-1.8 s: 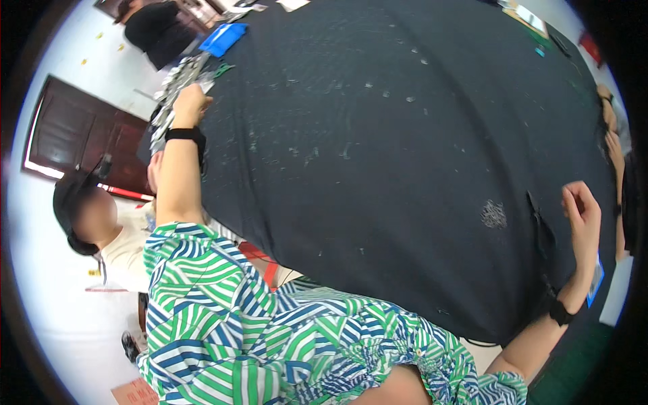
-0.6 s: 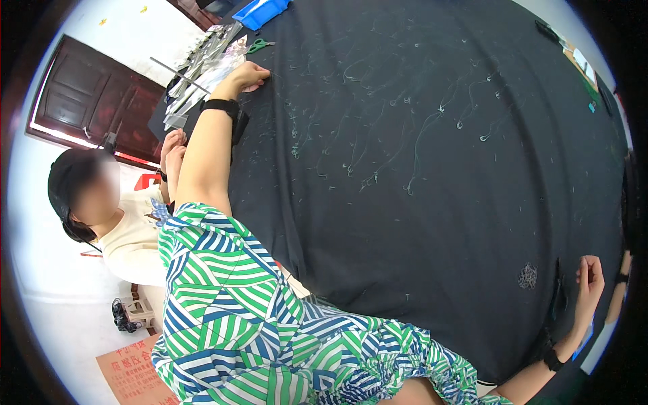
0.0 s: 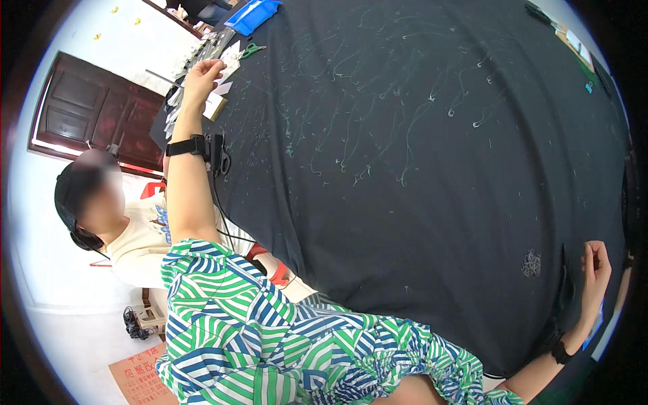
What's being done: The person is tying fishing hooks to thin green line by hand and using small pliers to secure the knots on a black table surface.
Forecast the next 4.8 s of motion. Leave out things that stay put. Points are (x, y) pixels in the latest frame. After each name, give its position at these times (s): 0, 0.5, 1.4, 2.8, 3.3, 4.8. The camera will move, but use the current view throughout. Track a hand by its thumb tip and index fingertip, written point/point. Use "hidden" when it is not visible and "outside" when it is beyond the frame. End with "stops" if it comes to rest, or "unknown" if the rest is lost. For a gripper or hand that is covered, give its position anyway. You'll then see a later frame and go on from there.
left hand: (222, 62)/(221, 63) (214, 46)/(216, 45) (192, 49)/(192, 48) (281, 168)/(276, 163) (229, 191)/(220, 201) (279, 188)/(271, 159)

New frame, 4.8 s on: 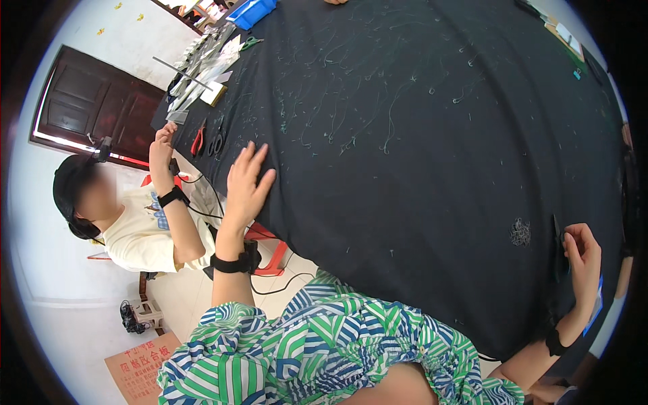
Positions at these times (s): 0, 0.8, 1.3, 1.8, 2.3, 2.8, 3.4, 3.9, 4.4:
left hand: (271, 174)/(263, 145) (315, 212)/(301, 158) (367, 270)/(367, 211) (368, 271)/(377, 220) (377, 269)/(401, 216) (391, 280)/(410, 222) (408, 285)/(431, 232) (414, 297)/(443, 248) (412, 260)/(428, 244)
right hand: (570, 234)/(568, 236) (566, 236)/(566, 236) (487, 282)/(493, 270) (470, 297)/(486, 287) (476, 305)/(492, 305) (549, 296)/(551, 300) (572, 346)/(570, 349) (573, 348)/(572, 351) (574, 356)/(572, 358)

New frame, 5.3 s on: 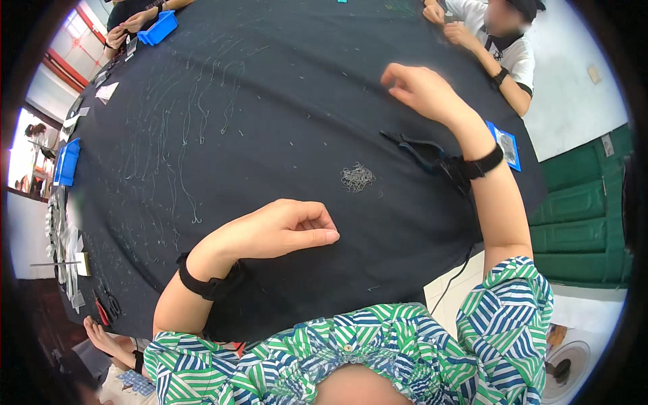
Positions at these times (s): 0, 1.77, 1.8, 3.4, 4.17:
thin green fishing line: hidden (352, 139) (353, 139) (318, 181) (335, 190)
left hand: (333, 239)/(327, 237) (343, 184)/(334, 183) (344, 184)/(334, 184) (283, 146)/(292, 149) (323, 179)/(334, 185)
right hand: (395, 91)/(391, 81) (356, 181)/(355, 176) (356, 181)/(355, 176) (362, 233)/(364, 225) (350, 188)/(339, 182)

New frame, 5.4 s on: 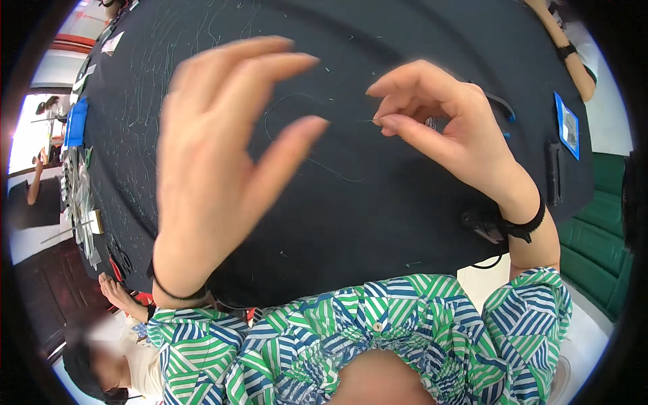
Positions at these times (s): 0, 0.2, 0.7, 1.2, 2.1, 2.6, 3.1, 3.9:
thin green fishing line: (278, 111) (348, 178) (323, 165) (343, 172) (334, 147) (333, 162) (331, 177) (332, 177)
small metal fishing hook: (376, 122) (371, 126) (351, 128) (353, 97) (357, 79) (358, 105) (356, 114) (356, 110)
small metal fishing hook: hidden hidden (437, 149) (435, 155) (369, 105) (363, 100) stops
left hand: (293, 124)/(298, 70) (357, 149)/(359, 116) (326, 118)/(323, 131) (333, 92)/(329, 111) (340, 81)/(345, 87) (349, 103)/(351, 113) (344, 108)/(347, 122) (345, 103)/(353, 119)
right hand: (395, 119)/(378, 95) (390, 125)/(376, 92) (422, 91)/(414, 67) (446, 152)/(448, 145) (378, 95)/(370, 98) (367, 100)/(366, 101) (372, 114)/(374, 108) (370, 106)/(370, 101)

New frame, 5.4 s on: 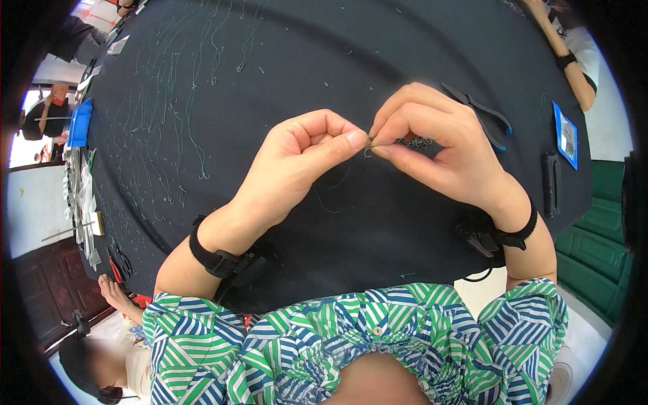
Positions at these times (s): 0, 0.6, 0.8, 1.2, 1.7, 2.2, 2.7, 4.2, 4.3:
thin green fishing line: (336, 185) (336, 187) (336, 187) (335, 186) (335, 187) (334, 187) (335, 187) (402, 114) (412, 112)
left hand: (358, 133)/(363, 139) (361, 136)/(364, 147) (360, 138)/(363, 149) (362, 138)/(364, 151) (359, 138)/(361, 149) (360, 141)/(361, 150) (359, 139)/(360, 147) (335, 112)/(341, 124) (339, 115)/(346, 126)
right hand: (388, 151)/(394, 145) (384, 150)/(390, 141) (390, 147)/(394, 142) (382, 156)/(383, 137) (381, 155)/(383, 134) (388, 151)/(392, 140) (387, 150)/(390, 131) (535, 45)/(535, 64) (527, 51)/(512, 49)

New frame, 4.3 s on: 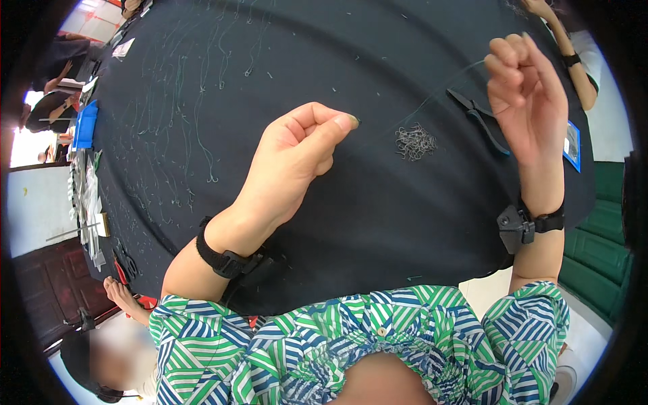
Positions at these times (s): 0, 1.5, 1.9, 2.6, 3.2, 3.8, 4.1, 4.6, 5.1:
thin green fishing line: (415, 113) (383, 171) (383, 171) (375, 177) (375, 179) (388, 161) (375, 173) (373, 172) (375, 161)
left hand: (344, 117)/(351, 128) (376, 153)/(378, 152) (373, 153)/(369, 155) (372, 148)/(379, 144) (374, 147)/(380, 145) (377, 151)/(370, 159) (375, 148)/(371, 156) (373, 150)/(369, 158) (369, 157)/(363, 155)
right hand: (527, 50)/(512, 49) (410, 148)/(408, 141) (407, 151)/(407, 141) (413, 142)/(418, 135) (410, 145)/(414, 140) (386, 176)/(389, 146) (392, 161)/(398, 142) (398, 156)/(403, 146) (399, 155)/(403, 147)

